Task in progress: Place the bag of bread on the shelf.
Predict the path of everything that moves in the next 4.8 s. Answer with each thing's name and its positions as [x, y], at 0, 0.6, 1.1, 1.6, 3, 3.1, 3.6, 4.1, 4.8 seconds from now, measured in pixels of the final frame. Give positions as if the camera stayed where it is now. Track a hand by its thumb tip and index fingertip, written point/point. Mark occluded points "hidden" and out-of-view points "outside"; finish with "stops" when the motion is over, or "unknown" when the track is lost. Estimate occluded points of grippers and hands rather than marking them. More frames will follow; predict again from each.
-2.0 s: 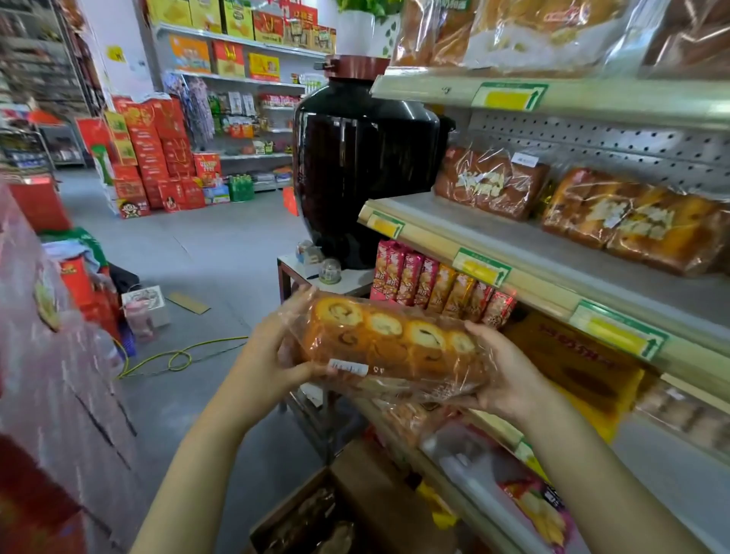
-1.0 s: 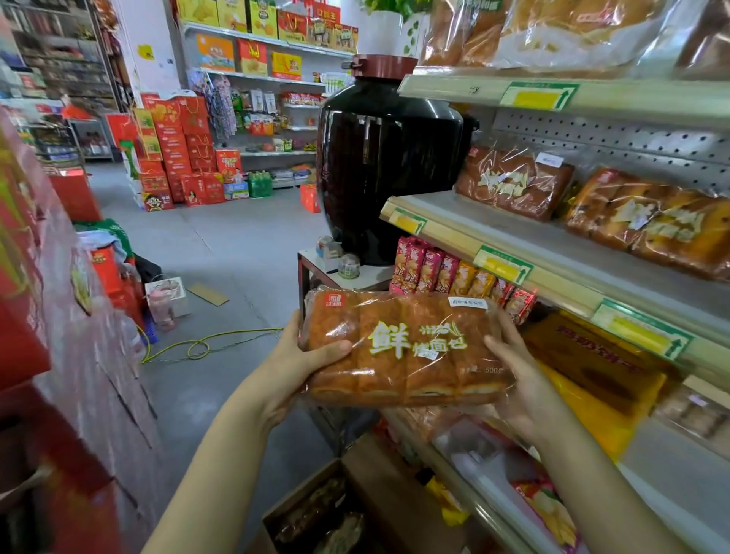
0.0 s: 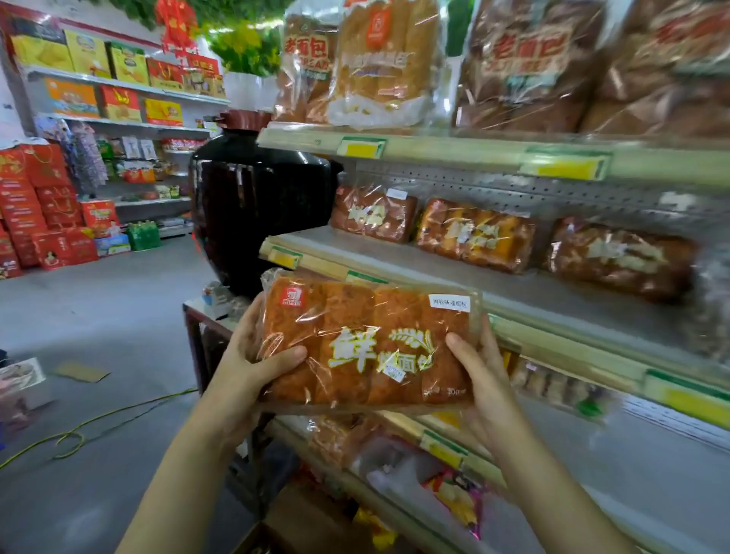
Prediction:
bag of golden filled bread rolls: [367, 345] [499, 393] [540, 346] [554, 276] [592, 286] [589, 286] [583, 284] [590, 279] [595, 268]
left hand: [315, 359]/[280, 289] [480, 376]/[415, 318] [509, 310]/[457, 269] [512, 234]/[483, 199] [535, 278]/[541, 218] [532, 282]/[541, 211] [529, 284]/[546, 214] [536, 279]/[548, 211] [547, 270]/[559, 207]
right hand: [437, 339]/[463, 305] [597, 390]/[623, 323] [660, 349]/[670, 279] [633, 282]/[693, 217] [660, 305]/[692, 241] [658, 305]/[684, 233] [655, 312]/[680, 237] [654, 306]/[688, 236] [652, 290]/[676, 231]

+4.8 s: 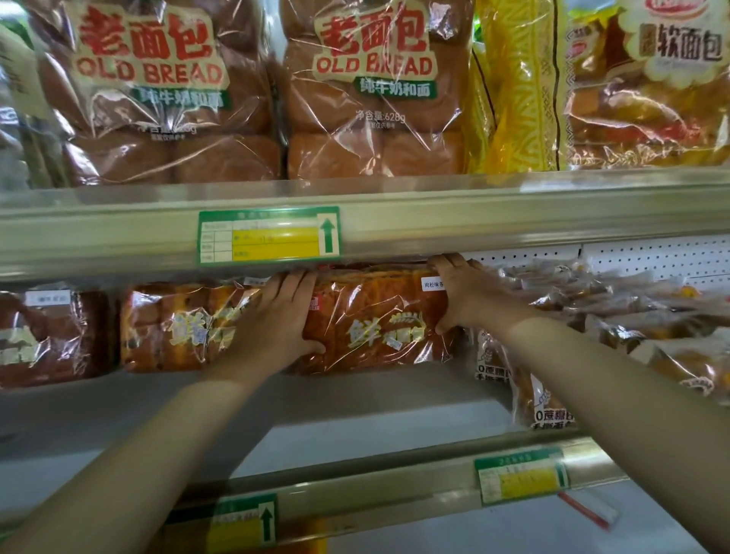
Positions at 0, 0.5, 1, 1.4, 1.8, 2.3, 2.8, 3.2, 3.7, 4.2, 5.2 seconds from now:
bag of golden filled bread rolls: [376, 320] [382, 313] [378, 313] [383, 314] [383, 314] [373, 312] [384, 312] [380, 311] [353, 291] stops
left hand: [331, 347]/[314, 262] [332, 341]/[318, 261] [431, 358]/[416, 275] [539, 391]/[497, 328] [546, 386]/[503, 335] [327, 340]/[331, 261] [300, 329]/[341, 267] [332, 337]/[318, 269] outside/[341, 485] outside unknown
right hand: [436, 334]/[428, 261] [429, 330]/[426, 251] [508, 352]/[464, 288] [574, 386]/[512, 306] [580, 389]/[505, 312] [437, 336]/[401, 254] [433, 313]/[390, 258] [389, 336]/[385, 268] [542, 552]/[479, 445] outside outside

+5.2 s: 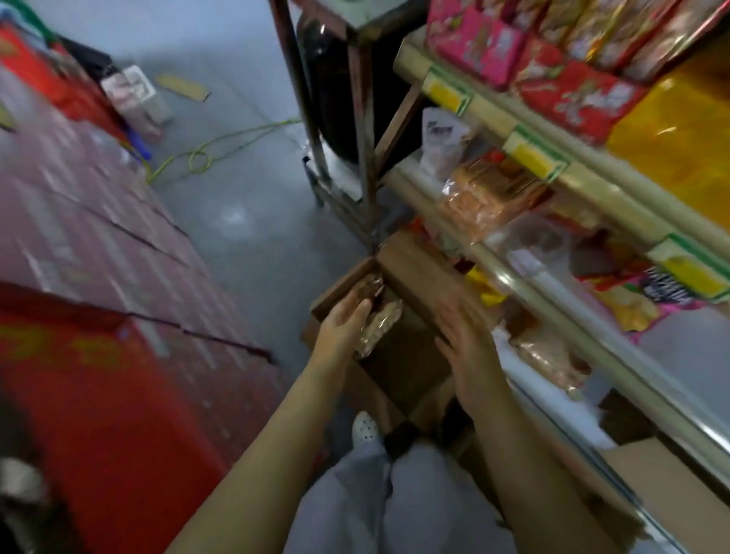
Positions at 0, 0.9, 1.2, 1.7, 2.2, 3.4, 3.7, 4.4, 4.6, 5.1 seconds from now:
bag of brown coconut bread: [380, 324] [380, 324] [381, 314] [381, 313] [388, 326] [452, 294] [534, 184] outside outside outside
left hand: [369, 301]/[360, 292] [380, 345]/[355, 323] [386, 350]/[360, 323] [373, 343]/[359, 321] [388, 351]/[381, 331] [419, 186]/[426, 193] outside/[453, 63] unknown
right hand: [449, 305]/[441, 293] [414, 325]/[413, 328] [420, 327]/[417, 333] [420, 334]/[417, 340] [406, 306]/[416, 320] [512, 238]/[576, 134] outside unknown

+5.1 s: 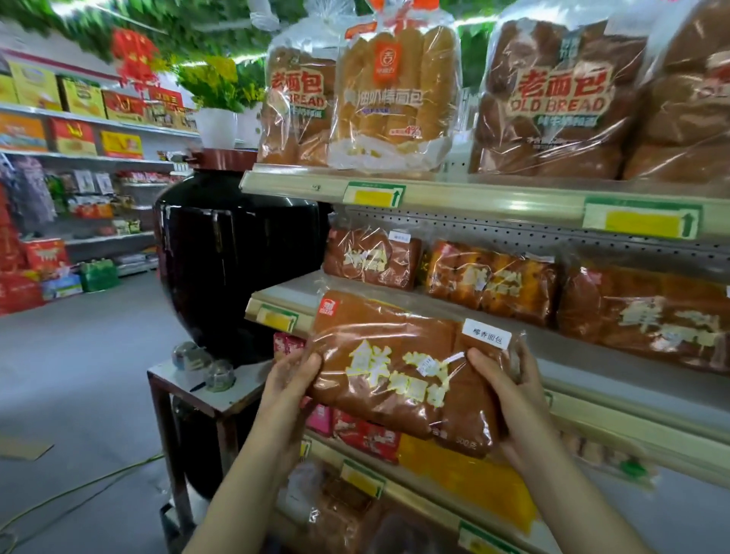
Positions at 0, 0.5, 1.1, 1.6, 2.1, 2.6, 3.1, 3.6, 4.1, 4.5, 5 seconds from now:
bag of brown coconut bread: [405, 368] [377, 339] [367, 276] [369, 284] [360, 276] [365, 270] stops
left hand: [320, 360]/[313, 350] [295, 332]/[296, 318] [297, 269]/[301, 264] [327, 283]/[305, 254] [320, 285]/[305, 265] [328, 281]/[320, 268] [324, 279]/[320, 266] [320, 274]/[295, 265] [275, 292]/[275, 278] [215, 467]/[217, 448] outside
right hand: [466, 359]/[495, 329] [417, 317]/[452, 291] [399, 252]/[417, 250] [382, 286]/[426, 252] [368, 298]/[401, 268] [371, 290]/[405, 260] [368, 292]/[398, 264] [362, 283]/[409, 261] [339, 294]/[338, 281] [281, 460]/[272, 455] outside

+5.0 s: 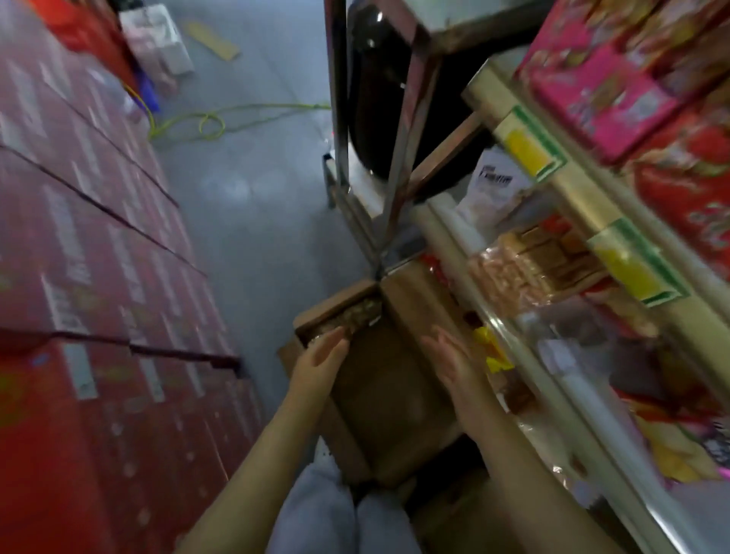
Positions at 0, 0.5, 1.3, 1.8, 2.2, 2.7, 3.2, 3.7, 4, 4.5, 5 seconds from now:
bag of red bean bread rolls: [351, 319] [351, 319] [353, 324] [357, 324] [358, 343] [357, 357] [351, 343] [379, 263] hidden hidden hidden
left hand: [345, 342]/[345, 330] [352, 356]/[331, 338] [340, 351]/[319, 324] [339, 356]/[327, 329] [357, 353]/[341, 345] [327, 375]/[327, 360] [294, 323]/[305, 325] [137, 207]/[241, 181] unknown
right hand: [435, 338]/[427, 326] [395, 346]/[397, 338] [391, 338]/[394, 334] [390, 339]/[392, 336] [393, 342]/[397, 339] [394, 345]/[393, 336] [417, 340]/[409, 333] [553, 249]/[539, 191] unknown

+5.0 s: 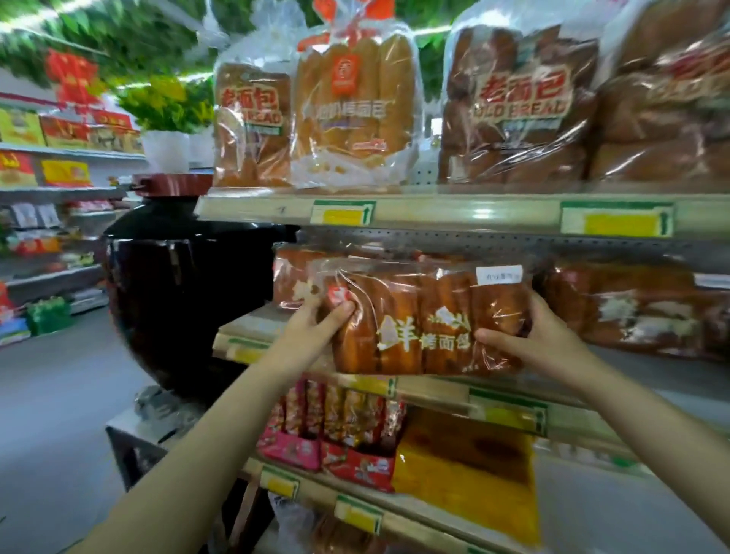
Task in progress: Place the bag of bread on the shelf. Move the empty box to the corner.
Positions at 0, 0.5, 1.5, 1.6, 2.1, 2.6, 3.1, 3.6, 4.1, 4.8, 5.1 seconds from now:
bag of red bean bread rolls: [424, 318] [463, 315] [456, 301] [456, 299] [457, 297] [462, 297] [472, 311] [472, 311] hidden hidden hidden
left hand: [358, 300]/[350, 297] [421, 311]/[396, 294] [435, 319]/[403, 286] [436, 320]/[407, 285] [440, 313]/[406, 284] [424, 301]/[407, 288] [412, 412]/[406, 383] outside outside unknown
right hand: [471, 336]/[493, 287] [511, 351]/[530, 314] [493, 340]/[520, 292] [491, 337]/[519, 290] [492, 332]/[515, 288] [506, 314]/[518, 304] [477, 392]/[463, 372] outside outside unknown

